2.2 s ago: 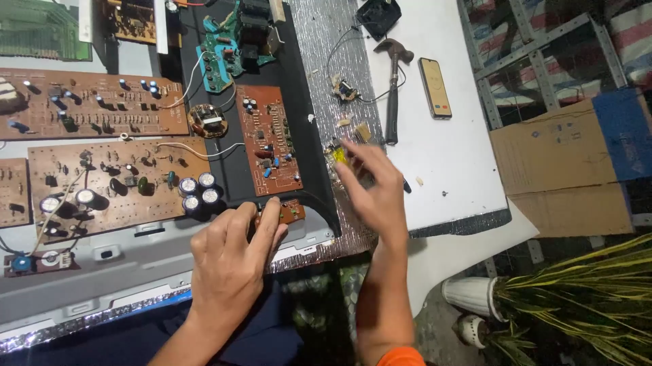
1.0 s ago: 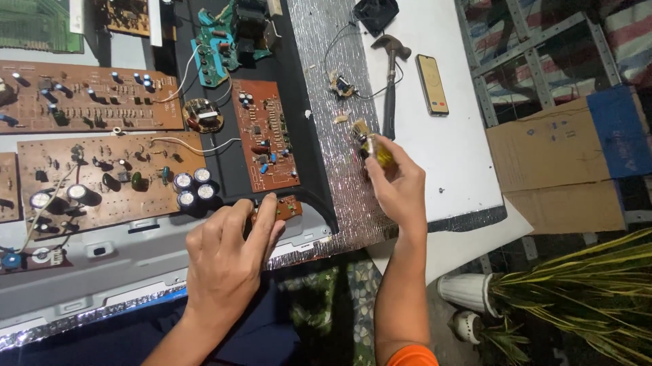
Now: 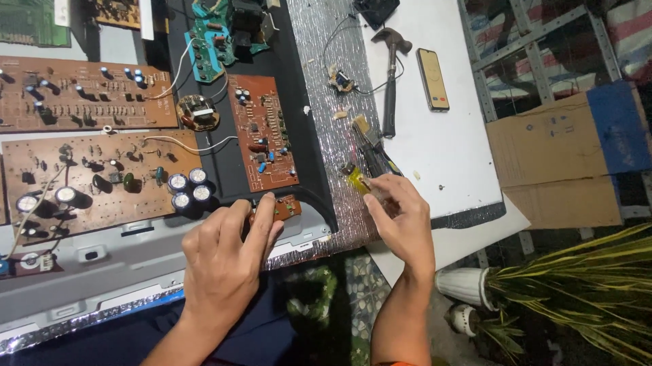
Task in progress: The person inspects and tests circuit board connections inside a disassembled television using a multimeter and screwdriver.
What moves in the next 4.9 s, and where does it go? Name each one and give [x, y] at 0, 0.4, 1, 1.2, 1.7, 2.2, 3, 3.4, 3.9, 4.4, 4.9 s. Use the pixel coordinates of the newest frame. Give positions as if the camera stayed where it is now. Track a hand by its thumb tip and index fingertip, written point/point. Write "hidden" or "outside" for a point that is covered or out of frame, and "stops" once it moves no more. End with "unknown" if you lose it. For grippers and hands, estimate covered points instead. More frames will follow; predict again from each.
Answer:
clear tester screwdriver with brass cap: [381, 158] [404, 180] [431, 183] [450, 194] [421, 195] [329, 227] [321, 251] [321, 247] [315, 246] [316, 245] [331, 238]
left hand: [276, 220]/[265, 194] [273, 222]/[266, 195] [272, 222]/[265, 196] [273, 223]/[265, 195] [271, 223]/[262, 194] [272, 227]/[264, 195] [260, 233]/[262, 199] [265, 233]/[259, 199] [266, 229]/[256, 199] [259, 235]/[256, 199] [272, 232]/[255, 200]
right hand: [369, 201]/[369, 185] [389, 180]/[400, 164] [417, 177]/[423, 166] [440, 192]/[445, 186] [399, 193]/[399, 182] [299, 233]/[304, 210] [281, 230]/[290, 222] [283, 226]/[290, 217] [292, 223]/[288, 216] [289, 226]/[294, 216] [308, 228]/[308, 203]

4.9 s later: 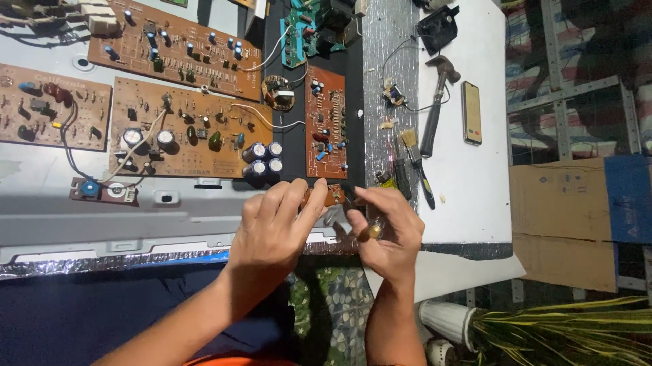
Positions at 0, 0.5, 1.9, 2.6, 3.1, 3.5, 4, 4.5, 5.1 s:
clear tester screwdriver with brass cap: [374, 227] hidden [370, 292] [386, 225] [360, 216] [378, 214] [370, 226] [385, 221] [366, 213]
left hand: [319, 209]/[315, 175] [319, 202]/[318, 175] [319, 213]/[317, 181] [320, 209]/[327, 189] [318, 208]/[328, 184] [300, 203]/[329, 187] [288, 202]/[328, 183] [294, 203]/[329, 183] [300, 202]/[326, 182]
right hand: [351, 214]/[359, 190] [297, 282]/[302, 268] [337, 282]/[343, 277] [353, 219]/[359, 221] [337, 210]/[338, 206] [352, 208]/[355, 200] [352, 211]/[351, 206] [353, 212]/[362, 207] [339, 217]/[336, 210]

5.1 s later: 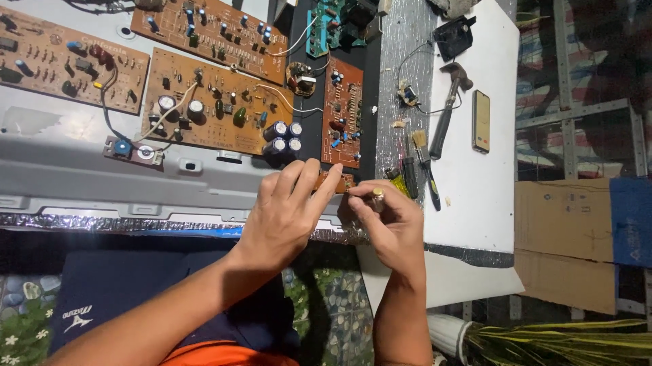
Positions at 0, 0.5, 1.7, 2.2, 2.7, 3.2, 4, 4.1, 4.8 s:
left hand: [318, 182]/[344, 166] [318, 183]/[342, 164] [317, 200]/[340, 160] [317, 193]/[338, 159] stops
right hand: [352, 201]/[350, 194] [349, 201]/[347, 193] [353, 194]/[356, 187] [349, 190]/[355, 185] [349, 193]/[353, 195] [346, 189]/[352, 192] [349, 190]/[351, 193] [347, 189]/[351, 194] [344, 184]/[358, 194]

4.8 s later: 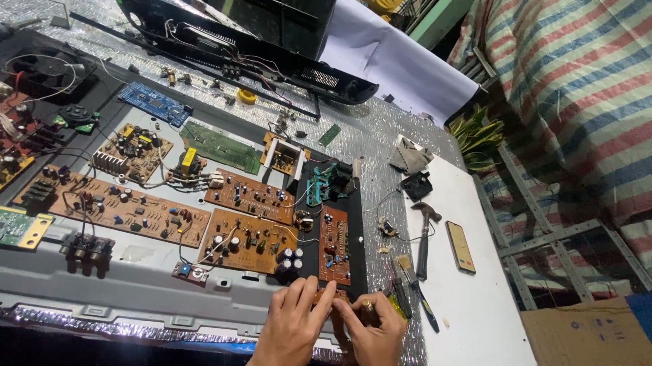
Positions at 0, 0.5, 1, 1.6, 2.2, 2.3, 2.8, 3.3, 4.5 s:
clear tester screwdriver with brass cap: [367, 308] [373, 300] [377, 301] [397, 296] [404, 307] [403, 306] [393, 302] [392, 299] [382, 294]
right hand: [339, 302]/[352, 310] [334, 302]/[360, 312] [341, 309]/[362, 312] [390, 307]/[382, 287] [403, 308]/[429, 279] [402, 307]/[428, 281] [391, 304]/[416, 280] [391, 299]/[415, 278] [384, 295]/[388, 280]

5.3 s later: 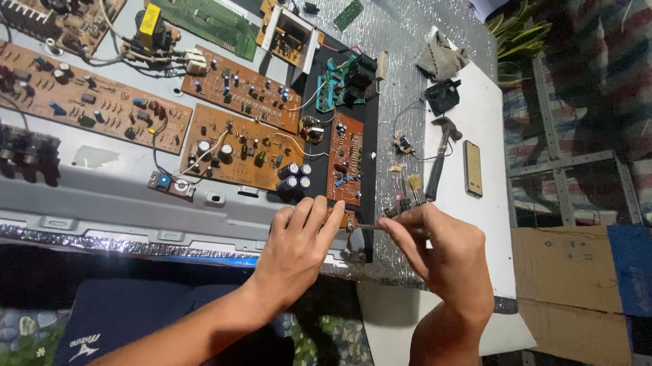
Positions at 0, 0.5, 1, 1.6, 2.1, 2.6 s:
clear tester screwdriver with brass cap: [392, 227] [400, 224] [395, 225] [396, 229] [352, 215] [395, 235]
small brown circuit board: [343, 220] [346, 220] [348, 219] [351, 220] [327, 218] [346, 223]
right hand: [386, 224]/[401, 226] [381, 226]/[397, 218] [391, 238]/[395, 229] [389, 229]/[402, 231] [369, 223]/[377, 221] [396, 236]/[395, 220]

